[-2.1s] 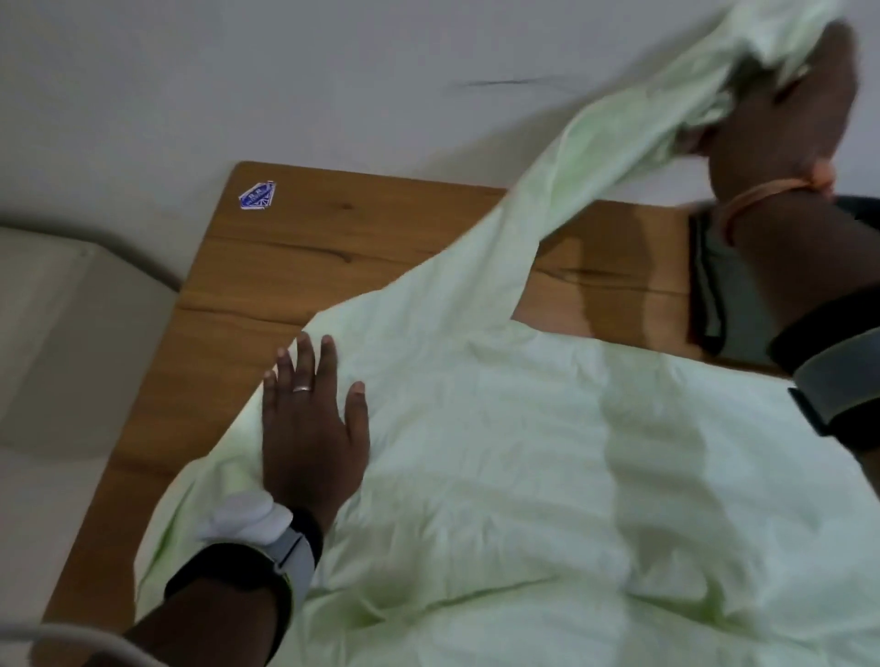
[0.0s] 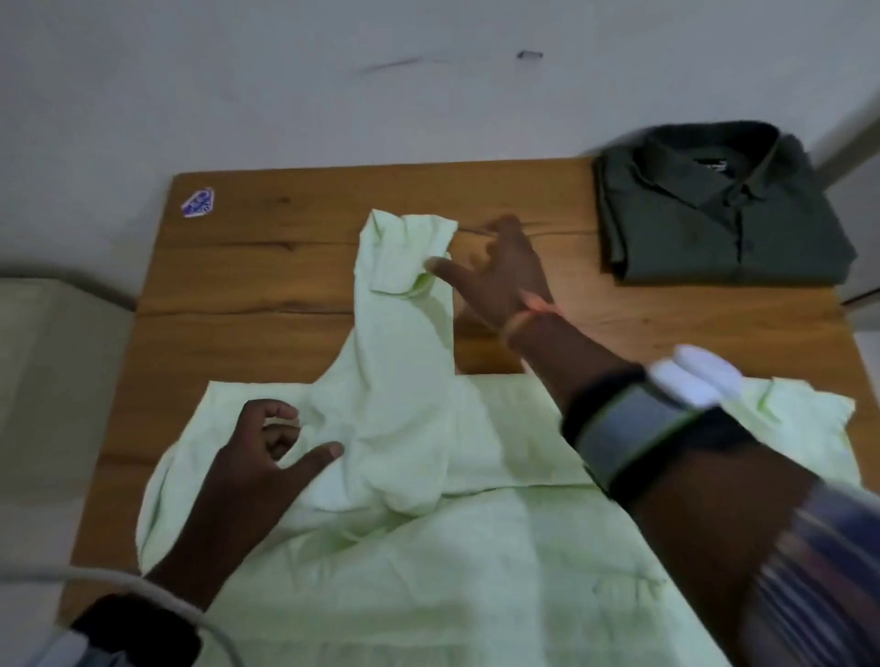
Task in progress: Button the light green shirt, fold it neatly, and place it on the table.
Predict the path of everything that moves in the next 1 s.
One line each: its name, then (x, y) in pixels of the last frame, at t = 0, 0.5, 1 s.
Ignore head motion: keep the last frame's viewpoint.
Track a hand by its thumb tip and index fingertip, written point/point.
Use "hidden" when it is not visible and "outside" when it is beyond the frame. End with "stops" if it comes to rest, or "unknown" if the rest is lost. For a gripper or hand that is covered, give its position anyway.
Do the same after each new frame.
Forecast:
light green shirt: (467, 509) (417, 510) (485, 528)
left hand: (342, 448)/(298, 417) (329, 456)/(286, 395) (301, 518)/(302, 504)
right hand: (425, 260)/(479, 228) (452, 215)/(458, 156) (853, 437)/(845, 397)

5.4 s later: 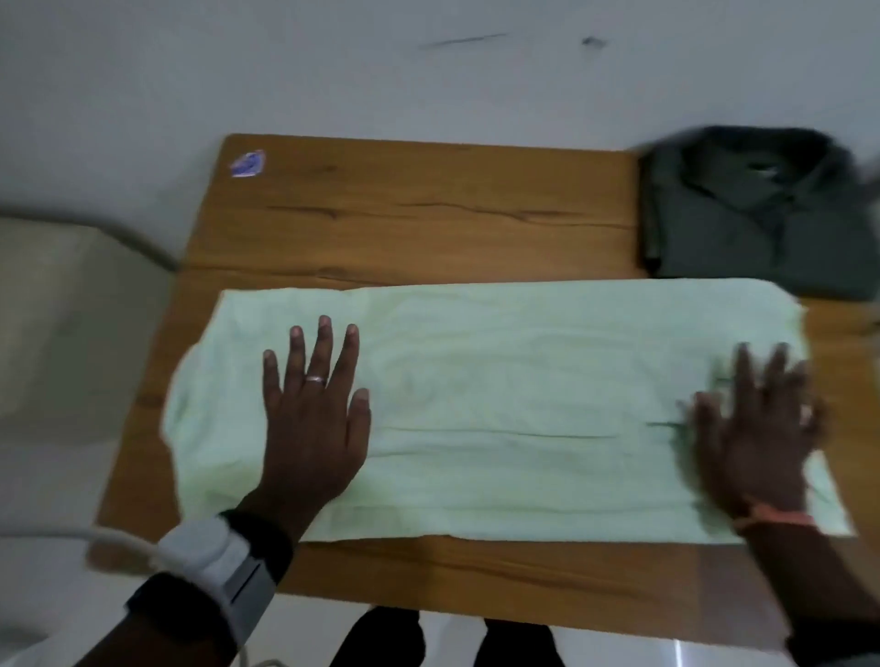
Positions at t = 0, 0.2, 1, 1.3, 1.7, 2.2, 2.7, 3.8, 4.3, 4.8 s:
light green shirt: (502, 413) (502, 413) (656, 390) (595, 384) (628, 390) (580, 375) (595, 361) (660, 446) (598, 447) (565, 453)
left hand: (363, 385)/(349, 329) (446, 408)/(440, 352) (753, 378)/(715, 339) (695, 285)/(601, 246) (641, 312)/(624, 282) (653, 277)/(617, 270) (710, 336)/(722, 315) (699, 323)/(736, 323) (550, 321)/(578, 335) (604, 361)/(637, 325)
right hand: (713, 396)/(758, 350) (697, 424)/(731, 389) (728, 364)/(731, 318) (631, 398)/(601, 366) (780, 370)/(775, 367) (652, 402)/(658, 352) (591, 424)/(606, 385) (754, 469)/(786, 490) (647, 557)/(650, 514) (568, 488)/(615, 445)

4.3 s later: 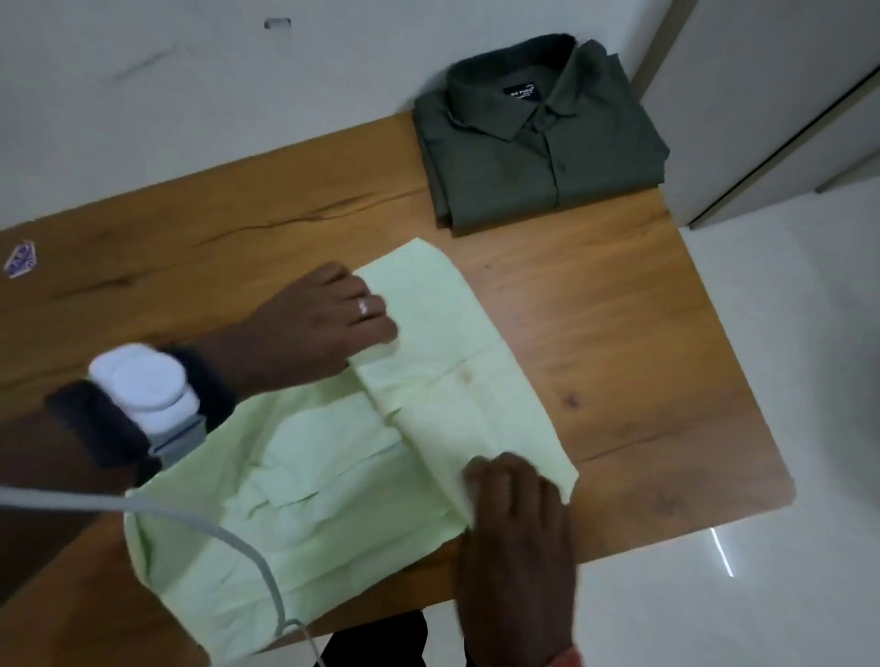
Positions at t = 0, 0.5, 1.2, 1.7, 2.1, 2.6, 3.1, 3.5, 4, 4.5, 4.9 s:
light green shirt: (364, 447) (348, 462) (355, 444) (284, 485) (289, 500) (284, 496) (287, 519) (300, 427) (427, 441) (420, 434) (410, 435)
left hand: (347, 319)/(382, 321) (408, 340)/(432, 292) (405, 312)/(404, 276) (221, 342)/(218, 304) (143, 488)/(172, 459) (308, 467)/(301, 396) (275, 412)/(277, 346) (172, 403)/(186, 346) (298, 529)/(327, 505) (391, 453)/(341, 385) (310, 414)/(281, 397)
right hand: (489, 515)/(480, 474) (410, 475)/(450, 414) (474, 479)/(513, 477) (428, 595)/(423, 583) outside (287, 564)/(318, 487) (362, 581)/(388, 541) (450, 403)/(446, 363) (589, 527)/(544, 475) (445, 431)/(479, 352) (474, 412)/(488, 352)

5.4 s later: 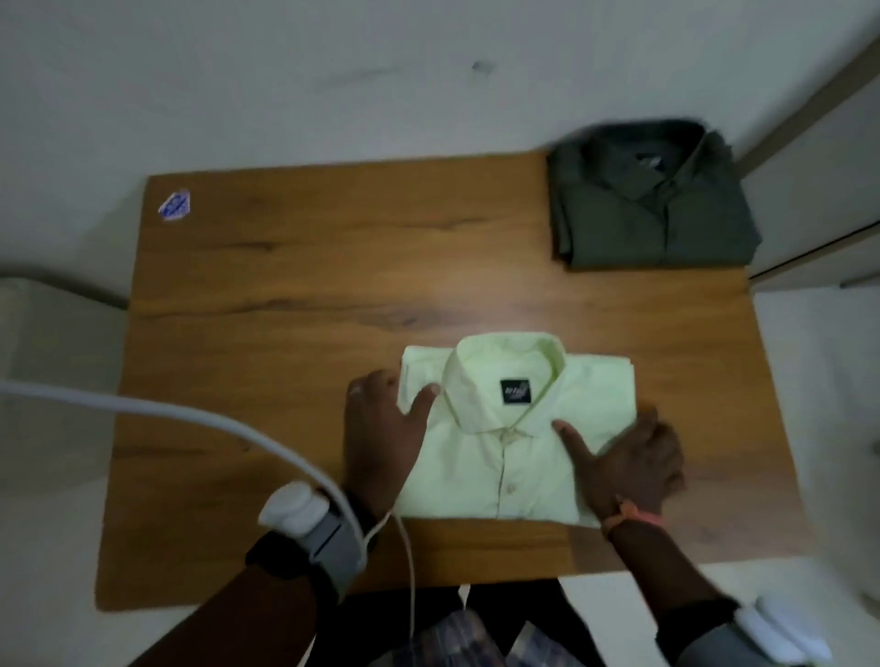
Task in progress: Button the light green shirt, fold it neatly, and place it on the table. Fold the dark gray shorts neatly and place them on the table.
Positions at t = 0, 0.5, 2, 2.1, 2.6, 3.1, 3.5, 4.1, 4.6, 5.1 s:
light green shirt: (512, 433) (575, 383) (646, 214) (670, 237) (670, 237) (670, 237) hidden hidden hidden hidden
left hand: (437, 387)/(394, 377) (508, 352)/(507, 328) (702, 151)/(651, 114) (761, 132)/(692, 83) outside outside outside outside outside outside
right hand: (558, 427)/(648, 416) (673, 354)/(687, 341) (691, 161)/(721, 122) (746, 147)/(785, 106) outside outside outside outside outside outside

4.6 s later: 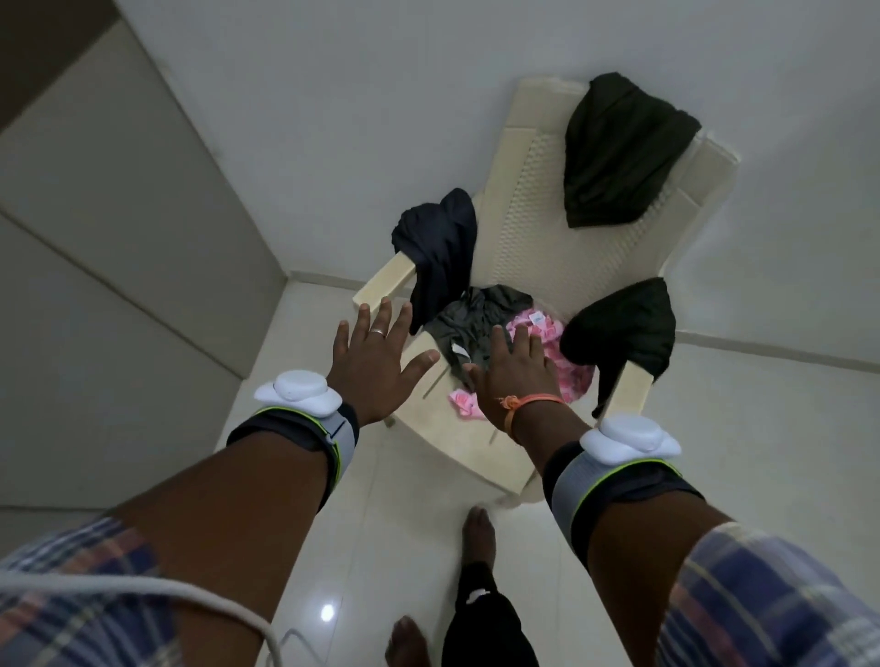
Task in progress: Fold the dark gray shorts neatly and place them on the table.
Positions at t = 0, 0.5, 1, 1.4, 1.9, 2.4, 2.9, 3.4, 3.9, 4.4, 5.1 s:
dark gray shorts: (437, 250) (437, 250) (433, 233) (423, 240) (467, 405) (509, 389) (591, 353) (582, 245) (597, 213) (525, 216) outside
pink patterned garment: (553, 355) (553, 355) (553, 355) (553, 355) (553, 355) (545, 326) (604, 284) (624, 154) (627, 122) (570, 87) hidden
olive gray garment: (474, 323) (474, 323) (474, 323) (474, 323) (474, 323) (500, 308) (524, 240) (557, 147) (527, 154) (512, 87) outside
dark green garment: (626, 330) (626, 330) (626, 330) (626, 330) (626, 330) (626, 330) (658, 308) (682, 243) (599, 275) (531, 277) (97, 296)
left hand: (431, 347)/(403, 300) (434, 284)/(408, 254) (403, 265)/(392, 244) (414, 234)/(413, 238) (482, 345)/(471, 333) (528, 337)/(534, 343) (601, 284)/(612, 296) (587, 178)/(597, 180) (611, 126)/(590, 121) (537, 105)/(530, 119) unknown
right hand: (470, 360)/(501, 322) (454, 294)/(472, 261) (409, 260)/(409, 253) (436, 252)/(441, 248) (498, 373)/(522, 369) (519, 346)/(529, 332) (601, 298)/(614, 299) (609, 203)/(609, 214) (611, 153)/(605, 162) (553, 133)/(552, 101) outside

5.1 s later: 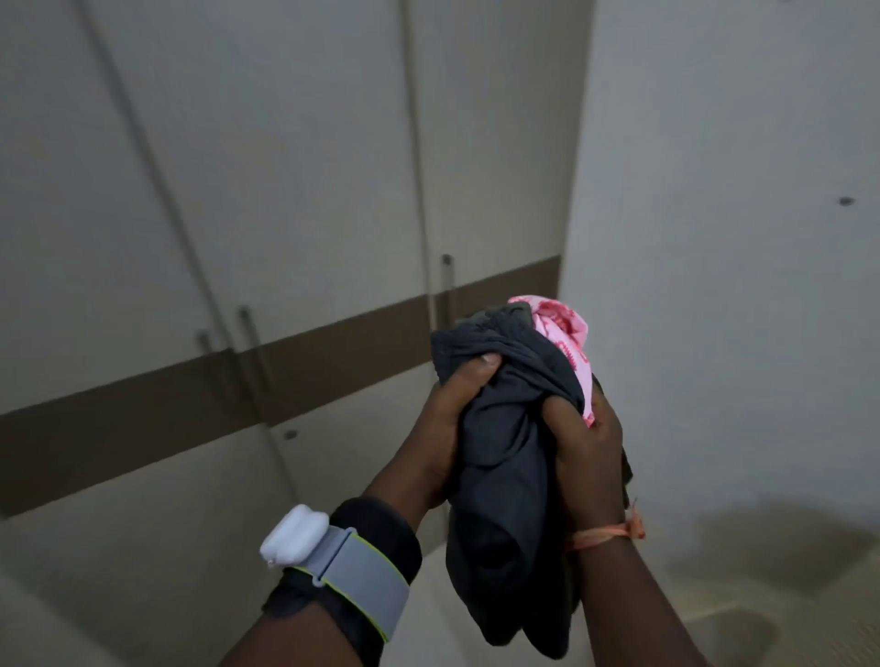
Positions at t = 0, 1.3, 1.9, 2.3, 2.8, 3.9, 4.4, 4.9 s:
dark gray shorts: (502, 454) outside hidden hidden outside outside outside outside
pink patterned garment: (564, 337) outside hidden outside outside outside stops
olive gray garment: (495, 316) hidden hidden hidden outside outside stops
dark green garment: (550, 605) outside hidden hidden outside outside stops
right hand: (544, 405)/(539, 357) outside unknown

